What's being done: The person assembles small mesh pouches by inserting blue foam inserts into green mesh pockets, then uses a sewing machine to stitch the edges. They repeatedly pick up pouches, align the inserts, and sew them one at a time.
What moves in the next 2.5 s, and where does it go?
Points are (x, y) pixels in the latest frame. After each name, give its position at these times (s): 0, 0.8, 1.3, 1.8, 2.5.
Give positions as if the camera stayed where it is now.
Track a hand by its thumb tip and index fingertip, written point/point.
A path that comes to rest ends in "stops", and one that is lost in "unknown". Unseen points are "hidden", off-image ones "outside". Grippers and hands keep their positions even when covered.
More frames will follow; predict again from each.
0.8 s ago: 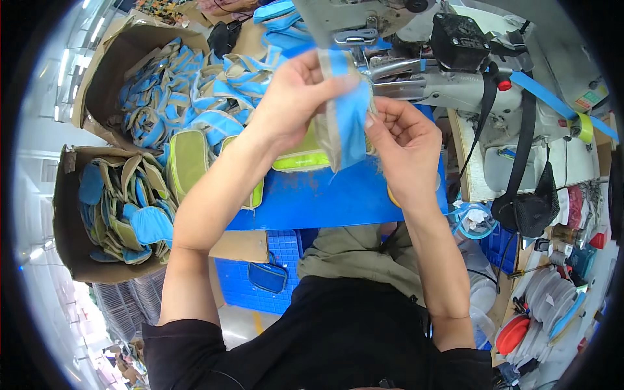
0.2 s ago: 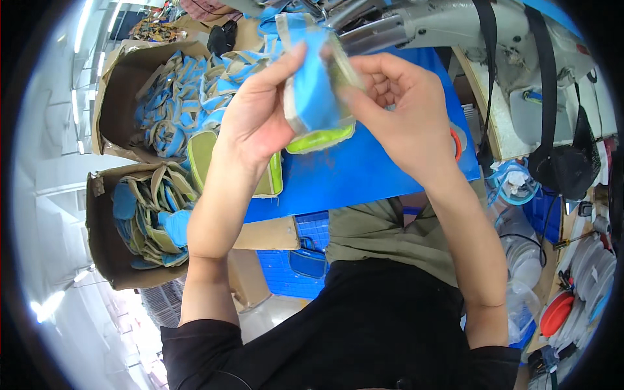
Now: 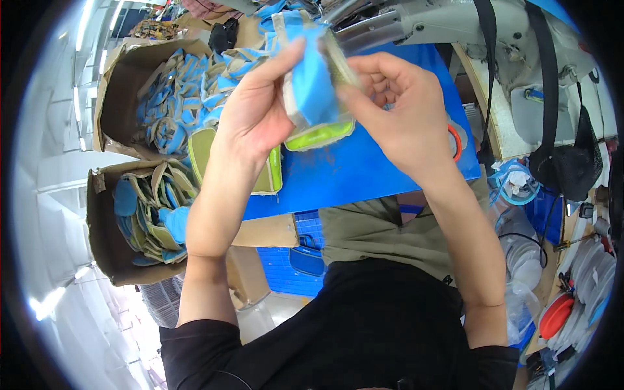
blue and olive fabric pouch: (315, 77) (323, 61) (324, 62) (321, 59) (317, 66)
left hand: (287, 44)/(310, 41) (327, 32)/(332, 29) (330, 32)/(330, 25) (338, 41)/(334, 30) (299, 47)/(318, 42)
right hand: (345, 93)/(345, 72) (355, 95)/(355, 81) (351, 86)/(354, 73) (349, 72)/(346, 57) (344, 67)/(345, 48)

